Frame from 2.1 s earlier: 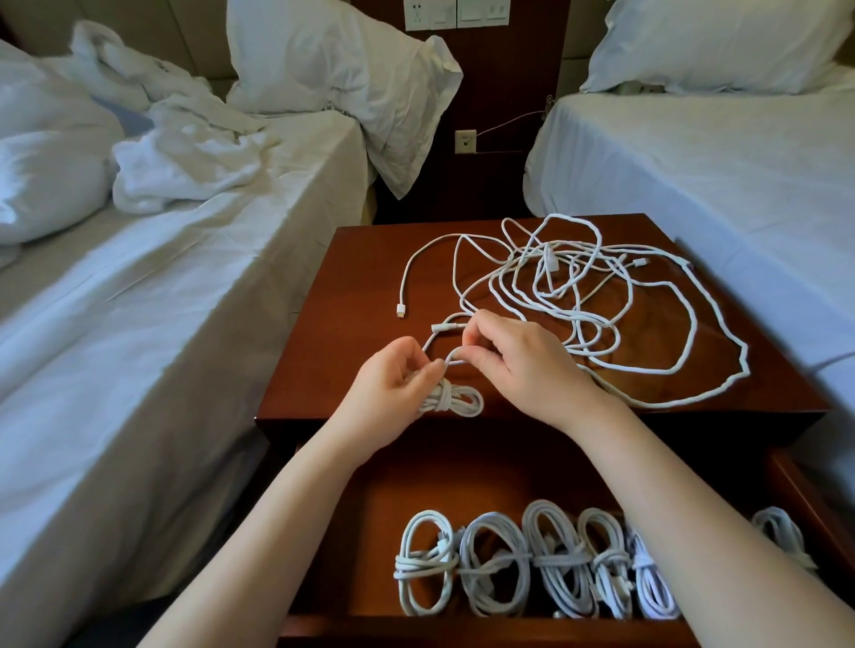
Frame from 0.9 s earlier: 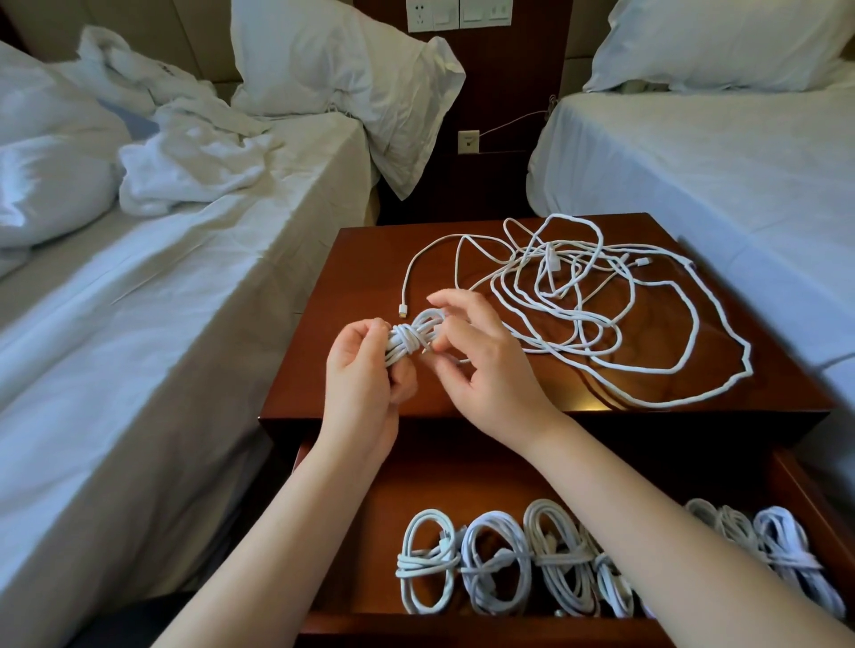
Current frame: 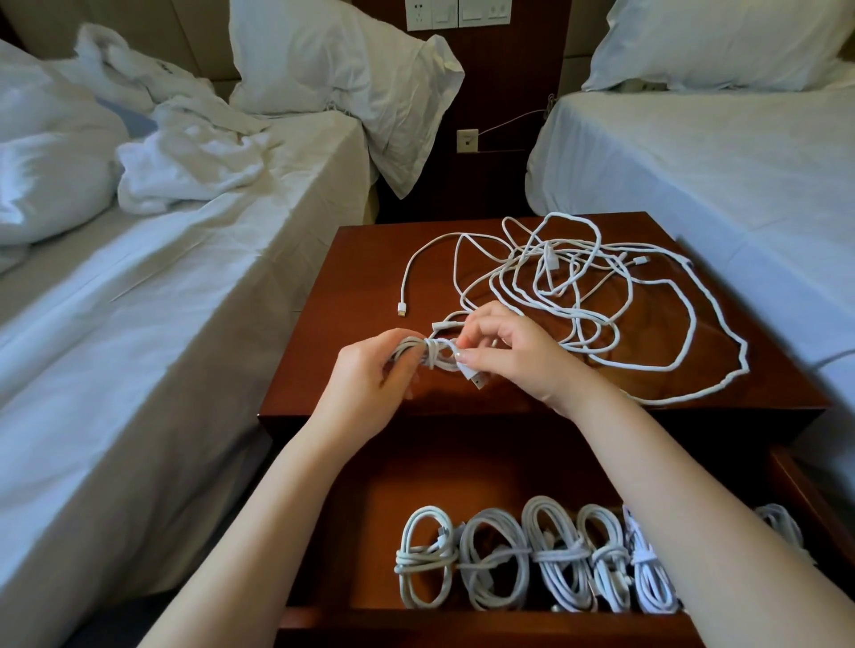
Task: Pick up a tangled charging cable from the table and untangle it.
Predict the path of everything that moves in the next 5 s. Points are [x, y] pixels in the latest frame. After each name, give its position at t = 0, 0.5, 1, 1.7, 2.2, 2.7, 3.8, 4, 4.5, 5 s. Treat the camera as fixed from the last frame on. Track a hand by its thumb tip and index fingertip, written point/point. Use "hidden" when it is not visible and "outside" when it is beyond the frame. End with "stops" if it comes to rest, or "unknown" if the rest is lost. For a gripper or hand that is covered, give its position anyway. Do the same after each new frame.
white charging cable: [433, 353] [436, 369] [438, 373] [521, 457] [431, 369] [404, 342] [394, 328] [402, 328] [436, 375] [431, 390]
left hand: [414, 345]/[428, 343] [422, 363]/[435, 366] [424, 367]/[434, 377] [496, 440]/[488, 461] [412, 362]/[427, 369] [382, 340]/[392, 351] [379, 321]/[397, 333] [393, 321]/[419, 332] [431, 366]/[441, 397] [424, 376]/[430, 397]
right hand: [451, 352]/[453, 357] [450, 358]/[449, 359] [442, 367]/[445, 365] [463, 310]/[481, 320] [461, 353]/[447, 355] [428, 408]/[435, 405] [416, 391]/[416, 393] [427, 362]/[425, 359] [452, 340]/[444, 341] [451, 362]/[459, 356]

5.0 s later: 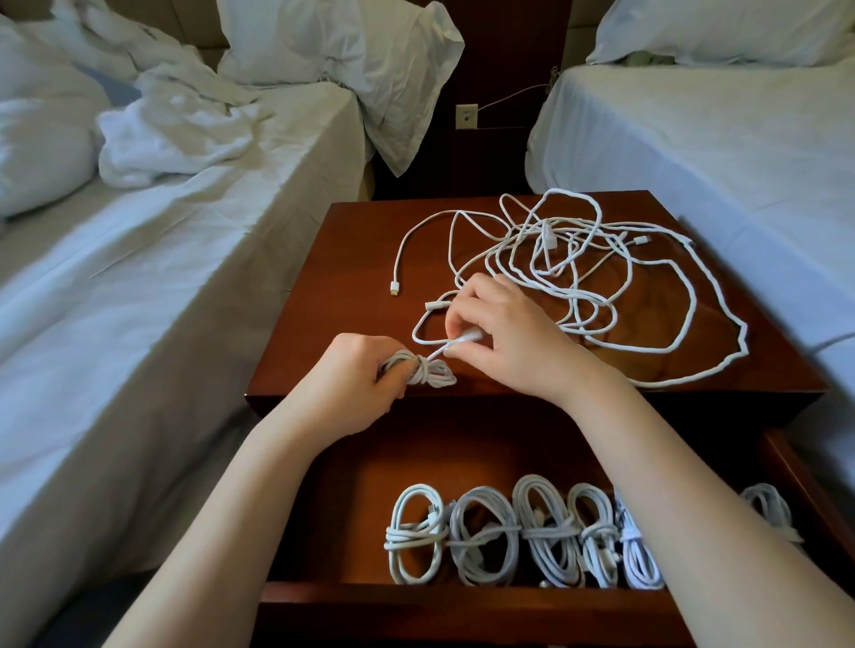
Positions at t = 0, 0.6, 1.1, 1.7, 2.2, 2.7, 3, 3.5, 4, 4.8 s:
white charging cable: [422, 370] [420, 364] [421, 354] [432, 371] [429, 371] [425, 362] [420, 358] [412, 352] [404, 349] [392, 341]
left hand: [416, 357]/[420, 378] [411, 351]/[415, 373] [406, 348]/[415, 341] [425, 366]/[432, 370] [421, 362]/[429, 370] [442, 373]/[420, 357] [439, 371]/[415, 357] [420, 358]/[415, 365] [412, 334]/[418, 350] [398, 307]/[397, 329]
right hand: [443, 342]/[451, 336] [428, 346]/[422, 342] [449, 367]/[439, 357] [450, 353]/[442, 358] [441, 360]/[442, 359] [435, 350]/[440, 351] [431, 344]/[433, 345] [418, 342]/[422, 341] [414, 345]/[412, 332] [403, 336]/[412, 365]

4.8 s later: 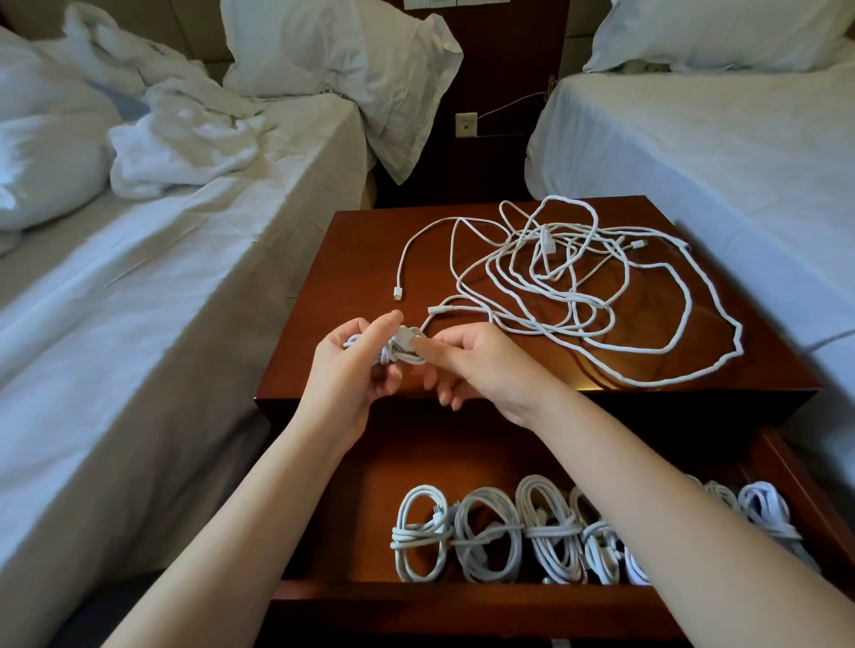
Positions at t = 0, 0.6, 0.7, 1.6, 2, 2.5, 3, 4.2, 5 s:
white charging cable: [397, 345] [403, 338] [406, 338] [417, 339] [421, 341] [421, 333] [410, 348] [397, 362] [398, 391]
left hand: [402, 311]/[401, 333] [413, 321]/[391, 347] [415, 319]/[399, 343] [410, 329]/[418, 344] [432, 347]/[427, 341] [417, 344]/[419, 343] [404, 321]/[404, 336] [383, 333]/[395, 352] [403, 366]/[405, 378]
right hand: [407, 339]/[416, 367] [415, 332]/[427, 349] [417, 332]/[431, 349] [431, 340]/[427, 346] [439, 339]/[443, 350] [447, 328]/[430, 324] [435, 331]/[423, 333] [416, 369]/[418, 355] [422, 391]/[422, 380]

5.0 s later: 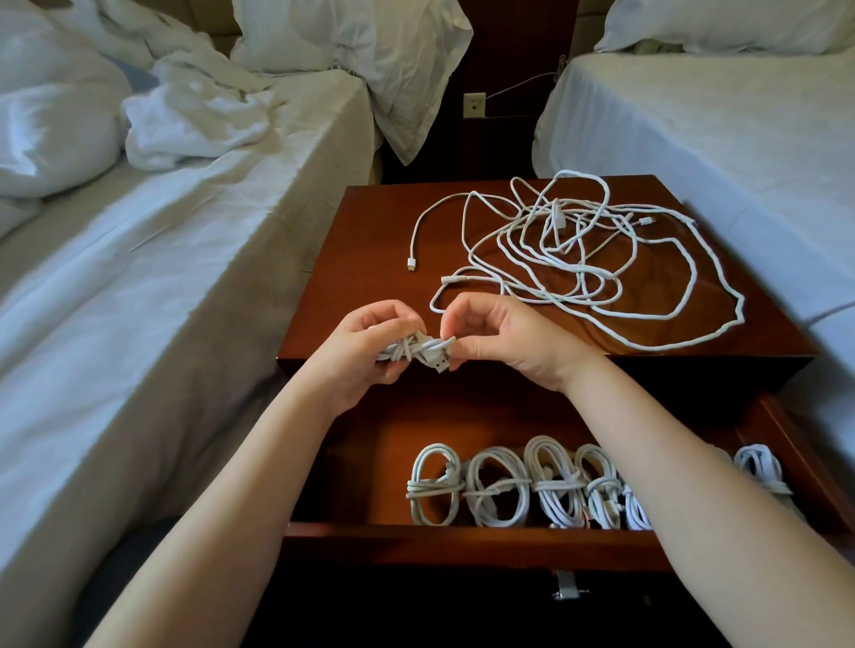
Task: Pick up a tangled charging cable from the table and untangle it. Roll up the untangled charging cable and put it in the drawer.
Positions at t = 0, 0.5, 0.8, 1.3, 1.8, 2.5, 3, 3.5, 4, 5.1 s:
white charging cable: [417, 349] [405, 344] [379, 365] [377, 455] [396, 480] stops
white charging cable: [470, 194] [470, 194] [470, 194] [470, 194] [470, 194] [470, 194] [471, 192] [471, 190] [468, 212] [407, 256]
left hand: [421, 325]/[423, 337] [392, 297]/[387, 330] [363, 309]/[360, 350] [328, 371]/[328, 378] [348, 382]/[345, 378] [403, 265]/[400, 266] [421, 239]/[396, 235] [395, 238]/[395, 229] [461, 206]/[463, 232] [373, 172]/[397, 166]
right hand: [439, 349]/[439, 339] [438, 349]/[419, 328] [387, 364]/[384, 347] [382, 444]/[372, 429] [399, 466]/[371, 461] [438, 303]/[420, 303] [456, 265]/[452, 251] [457, 266]/[454, 261] [474, 213]/[465, 169] [425, 276]/[447, 292]

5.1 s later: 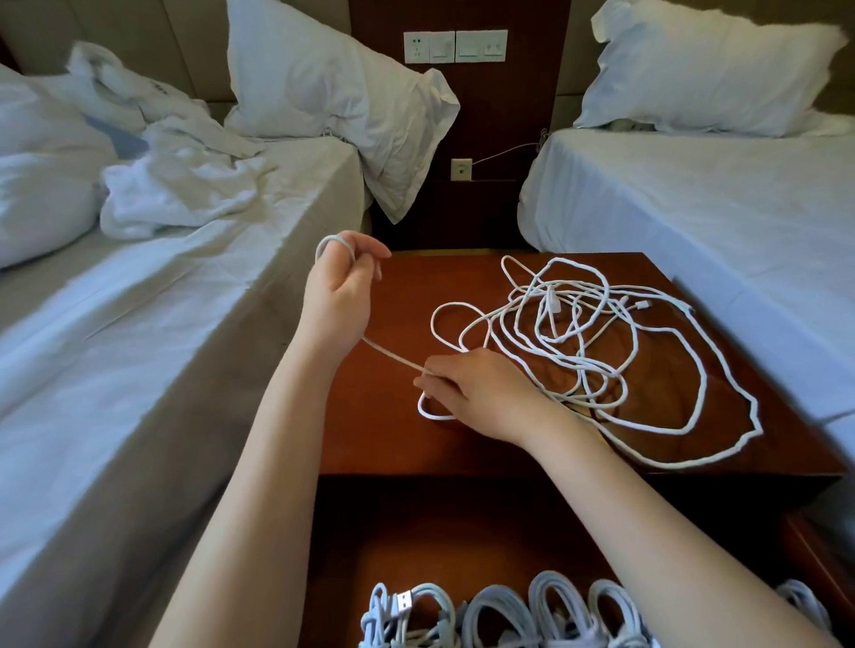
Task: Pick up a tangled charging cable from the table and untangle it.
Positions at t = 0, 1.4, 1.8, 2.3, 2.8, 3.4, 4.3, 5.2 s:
white charging cable: [394, 355] [411, 327] [379, 329] [427, 326] [449, 335] [420, 283] [381, 279] [426, 315]
left hand: [359, 265]/[385, 260] [427, 259]/[442, 279] [359, 240]/[387, 263] [420, 295]/[416, 336] [462, 346]/[429, 379] [439, 251]/[435, 283] [404, 281]/[403, 300] [461, 301]/[425, 353]
right hand: [414, 374]/[438, 393] [417, 357]/[402, 352] [419, 368]/[447, 388] [456, 316]/[463, 324] [472, 296]/[488, 301] [426, 354]/[447, 369] [464, 306]/[477, 353] [470, 297]/[478, 337]

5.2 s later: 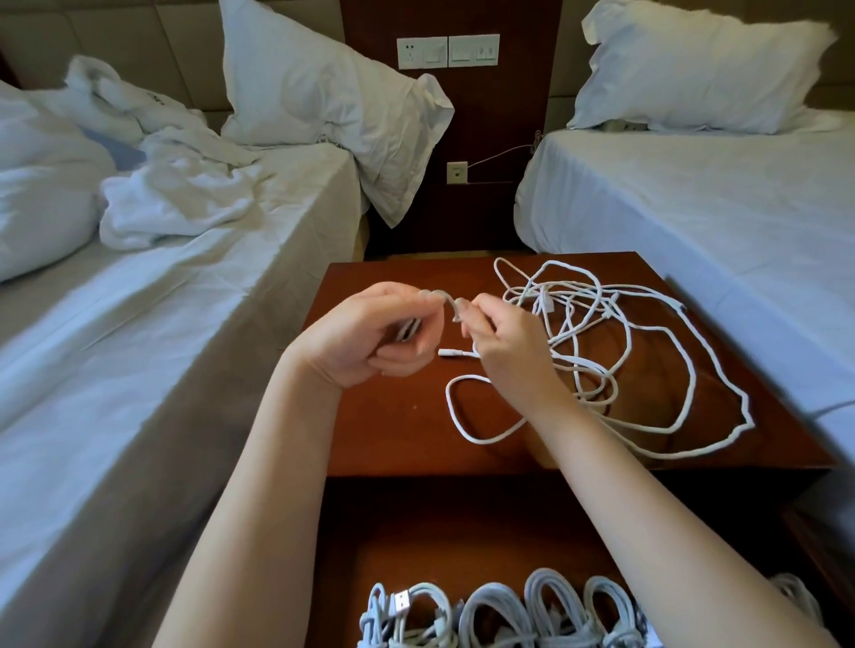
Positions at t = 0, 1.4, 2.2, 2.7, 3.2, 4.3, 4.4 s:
white charging cable: [418, 318] [332, 261] [423, 342] [435, 339] [430, 348] [440, 303] [418, 293]
left hand: [450, 304]/[416, 355] [349, 259]/[379, 270] [436, 333]/[430, 369] [445, 298]/[436, 340] [426, 291]/[427, 317] [405, 270]/[415, 304] [377, 265]/[392, 291]
right hand: [461, 300]/[470, 339] [402, 353]/[416, 375] [437, 316]/[417, 319] [451, 299]/[447, 326] [436, 310]/[441, 336] [482, 272]/[474, 306] [449, 299]/[448, 333]

